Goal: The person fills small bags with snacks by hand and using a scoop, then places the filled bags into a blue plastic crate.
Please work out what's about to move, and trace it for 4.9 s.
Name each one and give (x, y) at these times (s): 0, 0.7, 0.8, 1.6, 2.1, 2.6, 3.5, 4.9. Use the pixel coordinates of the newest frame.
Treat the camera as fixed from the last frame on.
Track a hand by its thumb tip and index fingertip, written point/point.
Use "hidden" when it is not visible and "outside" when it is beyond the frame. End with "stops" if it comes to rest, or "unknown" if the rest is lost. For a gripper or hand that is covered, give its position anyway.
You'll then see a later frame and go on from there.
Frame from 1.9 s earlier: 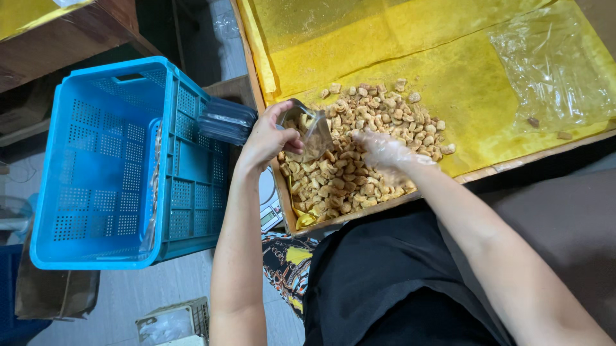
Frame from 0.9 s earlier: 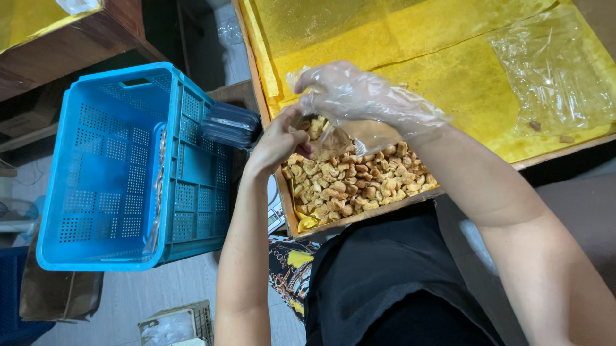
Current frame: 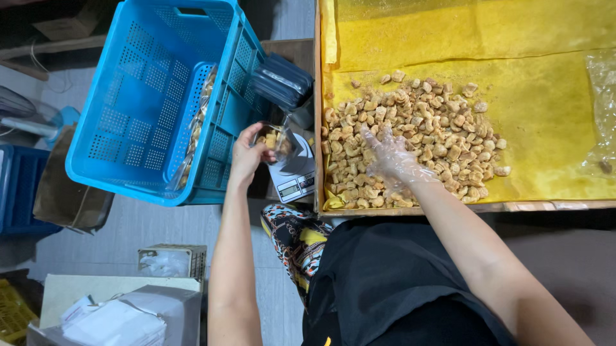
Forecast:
clear-front foil snack pouch: (279, 144) (276, 144) (276, 144) (276, 144) (276, 144) (280, 143) (281, 103) (370, 124)
left hand: (266, 145)/(261, 124) (251, 133)/(251, 127) (227, 127)/(233, 129) (241, 146)/(218, 126) (254, 144)/(236, 124) (266, 149)/(252, 130) (228, 80)/(217, 91) (364, 132)/(353, 122)
right hand: (364, 174)/(361, 126) (366, 173)/(362, 131) (365, 172)/(362, 130) (363, 173)/(364, 132) (364, 172)/(363, 130) (367, 173)/(365, 133) (368, 174)/(366, 138) (385, 169)/(387, 158)

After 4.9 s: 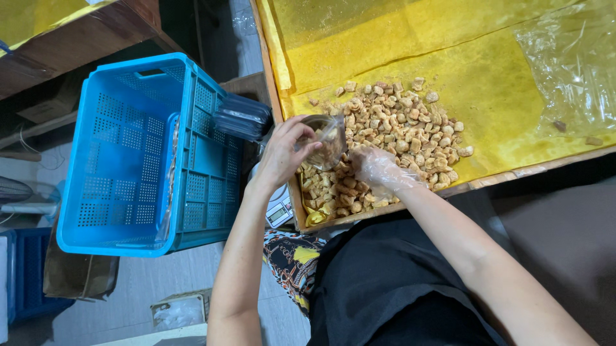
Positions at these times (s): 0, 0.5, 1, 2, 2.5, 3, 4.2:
clear-front foil snack pouch: (324, 139) (322, 140) (324, 144) (311, 122) (288, 112) (282, 124) (282, 135)
left hand: (319, 148)/(309, 141) (305, 127)/(309, 117) (306, 146)/(310, 123) (279, 107)/(274, 110) (256, 89)/(248, 87) (238, 114)/(244, 102) (247, 119)/(250, 109)
right hand: (358, 175)/(359, 164) (374, 171)/(358, 161) (331, 129)/(305, 118) (347, 171)/(341, 159) (341, 142)/(326, 133) (341, 145)/(330, 144) (338, 152)/(319, 150)

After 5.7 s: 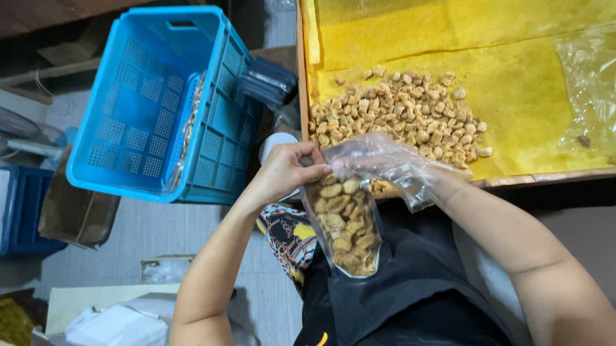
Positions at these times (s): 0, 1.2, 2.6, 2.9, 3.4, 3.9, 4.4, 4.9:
clear-front foil snack pouch: (344, 213) (348, 215) (151, 115) (126, 96) (198, 76) (226, 85) (213, 74) (213, 74)
left hand: (329, 173)/(320, 174) (306, 177)/(305, 174) (123, 119)/(130, 101) (110, 96)/(107, 81) (190, 75)/(188, 65) (224, 83)/(219, 72) (207, 67)/(217, 81) (265, 122)/(265, 119)
right hand: (335, 168)/(330, 162) (353, 160)/(349, 155) (264, 101)/(257, 107) (246, 98)/(245, 103) (281, 146)/(285, 137) (274, 141)/(274, 132) (277, 136)/(276, 130) (383, 142)/(393, 122)

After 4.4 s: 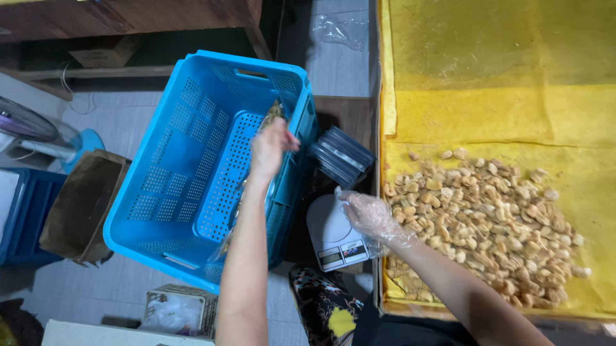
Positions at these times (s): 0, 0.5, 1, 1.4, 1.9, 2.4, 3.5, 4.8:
clear-front foil snack pouch: hidden (325, 165) (323, 166) (435, 198) (442, 218) (449, 205) (452, 214) (470, 229)
left hand: (280, 123)/(286, 137) (319, 175)/(319, 170) (320, 174)/(319, 168) (444, 238)/(437, 235) (450, 249)/(442, 251) (450, 232)/(460, 236) (447, 241)/(457, 209) (411, 216)/(409, 210)
right hand: (345, 207)/(344, 199) (469, 234)/(482, 212) (476, 243)/(485, 230) (477, 242)/(480, 228) (469, 246)/(451, 244) (460, 228)/(451, 235) (469, 232)/(457, 236) (536, 247)/(521, 243)

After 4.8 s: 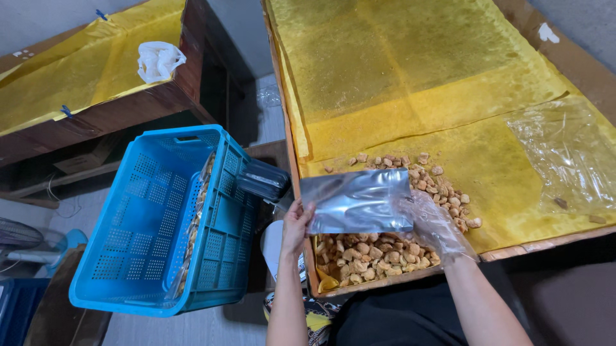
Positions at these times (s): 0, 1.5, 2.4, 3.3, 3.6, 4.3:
clear-front foil snack pouch: (356, 202) (376, 195) (326, 181) (304, 196) (306, 197) (372, 184)
left hand: (314, 205)/(313, 201) (322, 197)/(326, 204) (313, 189)/(326, 170) (295, 213)/(298, 181) (296, 211)/(297, 177) (365, 204)/(357, 176)
right hand: (396, 199)/(393, 201) (410, 196)/(415, 191) (357, 175)/(367, 158) (340, 243)/(332, 213) (358, 231)/(340, 217) (418, 129)/(384, 130)

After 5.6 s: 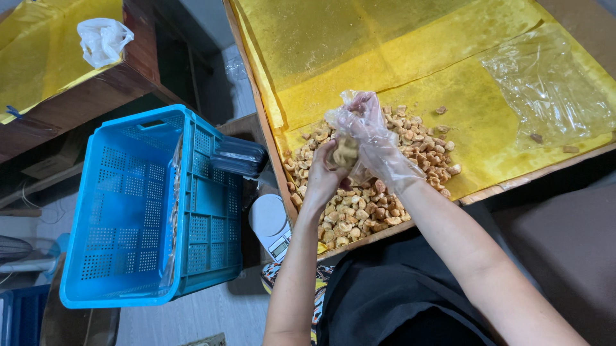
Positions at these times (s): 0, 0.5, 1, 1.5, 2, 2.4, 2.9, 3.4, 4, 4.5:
clear-front foil snack pouch: (346, 158) (342, 166) (312, 170) (310, 172) (332, 160) (335, 164) (328, 162) (309, 166) (312, 164) (336, 159)
left hand: (345, 174)/(333, 141) (331, 174)/(320, 143) (297, 181)/(287, 150) (303, 190)/(294, 154) (327, 169)/(322, 139) (324, 170)/(318, 138) (312, 168)/(308, 141) (293, 175)/(284, 147) (301, 177)/(291, 145) (327, 164)/(321, 138)
right hand: (343, 122)/(356, 108) (381, 111)/(379, 110) (364, 198)/(348, 178) (371, 182)/(359, 176) (325, 156)/(315, 137) (316, 156)/(308, 139) (338, 137)/(332, 130) (366, 211)/(348, 181) (350, 172)/(359, 174) (306, 140)/(301, 120)

